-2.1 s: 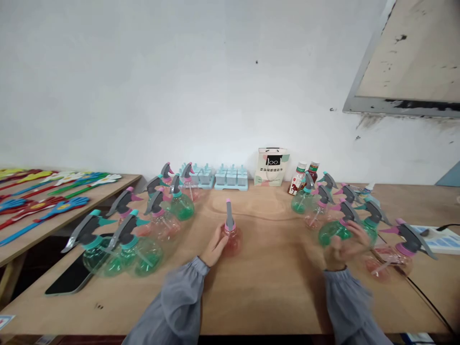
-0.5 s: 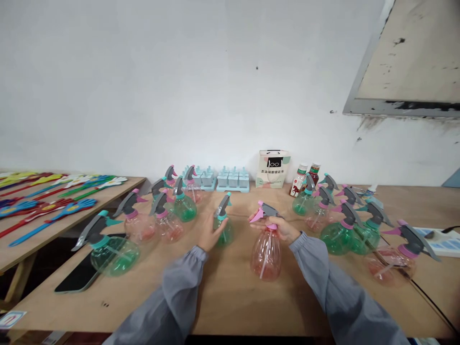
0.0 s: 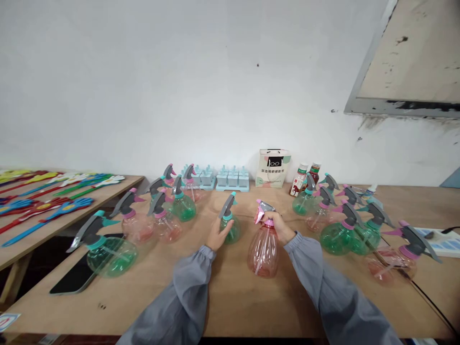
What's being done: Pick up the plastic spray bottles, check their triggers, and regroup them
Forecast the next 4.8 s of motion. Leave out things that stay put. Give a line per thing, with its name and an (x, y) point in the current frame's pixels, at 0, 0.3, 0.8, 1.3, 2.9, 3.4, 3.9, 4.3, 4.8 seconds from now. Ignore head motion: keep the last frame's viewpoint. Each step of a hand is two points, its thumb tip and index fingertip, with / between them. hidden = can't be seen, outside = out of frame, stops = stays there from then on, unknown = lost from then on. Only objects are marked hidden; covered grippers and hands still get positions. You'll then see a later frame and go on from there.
pink spray bottle with grey head: (264, 245) (265, 251) (263, 252) (260, 248) (364, 270) (364, 267) stops
green spray bottle with grey head: (229, 225) (229, 227) (228, 227) (228, 227) (228, 227) (229, 228) (239, 234) (257, 235) (249, 233)
left hand: (232, 219)/(231, 213) (231, 221)/(230, 215) (230, 222)/(228, 215) (230, 222)/(228, 214) (230, 222)/(228, 215) (232, 223)/(230, 215) (234, 230)/(236, 219) (221, 228)/(216, 214) (184, 215)/(170, 214)
right hand: (263, 220)/(257, 216) (261, 224)/(253, 220) (261, 225)/(252, 220) (261, 221)/(254, 214) (374, 244)/(429, 243) unknown

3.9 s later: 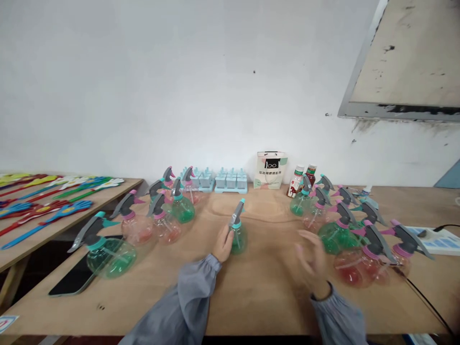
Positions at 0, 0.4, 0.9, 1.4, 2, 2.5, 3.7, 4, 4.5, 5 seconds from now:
green spray bottle with grey head: (237, 235) (250, 233) (241, 229) (233, 227) (235, 225) (233, 224) (259, 210) (269, 201) (279, 197) (270, 193)
pink spray bottle with grey head: (165, 226) (165, 226) (169, 221) (209, 229) (209, 229) (210, 230) (209, 229) (209, 229) (211, 230) (236, 229)
left hand: (232, 231)/(234, 220) (219, 228)/(214, 215) (182, 216)/(169, 215) (215, 225)/(208, 220) (215, 226)/(208, 221) (215, 225)/(208, 222) (215, 226)/(208, 219) (215, 225)/(208, 219) (217, 227)/(211, 219) (232, 238)/(229, 222)

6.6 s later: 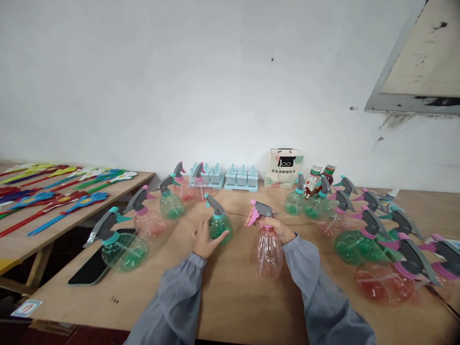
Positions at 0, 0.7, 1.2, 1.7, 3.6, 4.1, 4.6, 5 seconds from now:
pink spray bottle with grey head: (267, 248) (260, 241) (261, 236) (276, 223) (311, 221) stops
green spray bottle with grey head: (219, 224) (219, 224) (219, 224) (219, 224) (229, 227) (257, 238) (265, 245) (269, 241)
pink spray bottle with grey head: (201, 186) (201, 186) (201, 186) (201, 186) (201, 186) (201, 186) (199, 187) (224, 215)
left hand: (225, 231)/(213, 219) (224, 232)/(213, 218) (225, 232)/(214, 218) (225, 231)/(214, 218) (233, 234)/(223, 219) (212, 201)/(200, 192) (208, 184)/(201, 179) (229, 216)/(222, 208)
right hand: (257, 223)/(247, 216) (259, 216)/(251, 211) (262, 213)/(259, 208) (278, 204)/(280, 203) (273, 212)/(275, 196) (251, 226)/(242, 212) (257, 222)/(247, 209) (268, 217)/(261, 210)

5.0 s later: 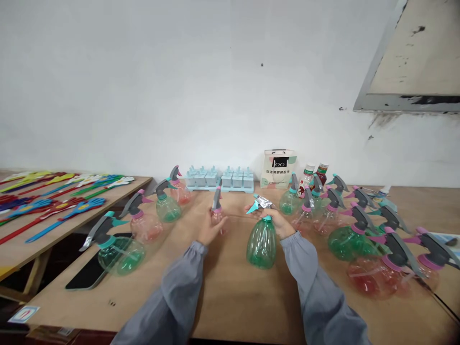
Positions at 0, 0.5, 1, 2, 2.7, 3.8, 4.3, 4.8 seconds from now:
green spray bottle with grey head: (262, 240) (259, 241) (261, 246) (257, 243) (317, 251) (315, 243) stops
pink spray bottle with grey head: (217, 216) (227, 229) (226, 230) (226, 229) (226, 228) (241, 237) (255, 247) (261, 250)
green spray bottle with grey head: (119, 252) (119, 252) (119, 252) (119, 252) (119, 252) (119, 252) (119, 252) (179, 238)
left hand: (225, 217)/(218, 209) (235, 238)/(225, 221) (235, 237)/(225, 222) (236, 238)/(225, 221) (236, 237)/(225, 222) (241, 245)/(237, 223) (151, 232)/(95, 241) (199, 238)/(184, 226)
right hand: (261, 216)/(254, 210) (260, 216)/(255, 212) (258, 221)/(250, 217) (259, 214)/(254, 212) (321, 225)/(322, 219) (259, 239)/(265, 221) (246, 232)/(243, 215) (254, 228)/(246, 217)

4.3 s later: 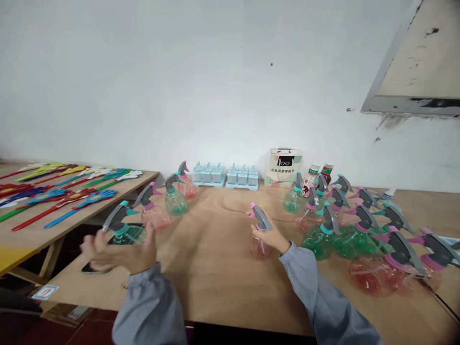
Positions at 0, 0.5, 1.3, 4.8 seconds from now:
pink spray bottle with grey head: (260, 240) (266, 242) (258, 243) (337, 265)
green spray bottle with grey head: (127, 236) (187, 229) (223, 216) (249, 233)
left hand: (161, 223)/(111, 227) (206, 230)/(191, 219) (230, 220)/(217, 206) (230, 229)/(225, 217)
right hand: (251, 226)/(248, 209) (260, 222)/(252, 212) (252, 220)/(248, 219) (243, 219)/(246, 201)

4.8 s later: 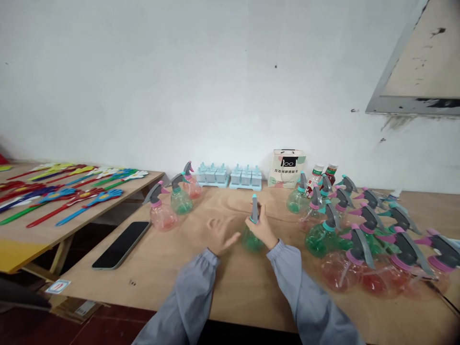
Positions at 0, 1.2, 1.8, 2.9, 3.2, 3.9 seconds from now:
green spray bottle with grey head: (254, 233) (256, 241) (250, 240) (259, 222) (272, 214) (276, 195)
pink spray bottle with grey head: (162, 213) hidden (205, 216) stops
right hand: (248, 219)/(250, 201) (253, 217)/(247, 216) (250, 216)/(244, 213) (260, 203)/(257, 197) (267, 198)/(268, 196) (268, 198)/(285, 193)

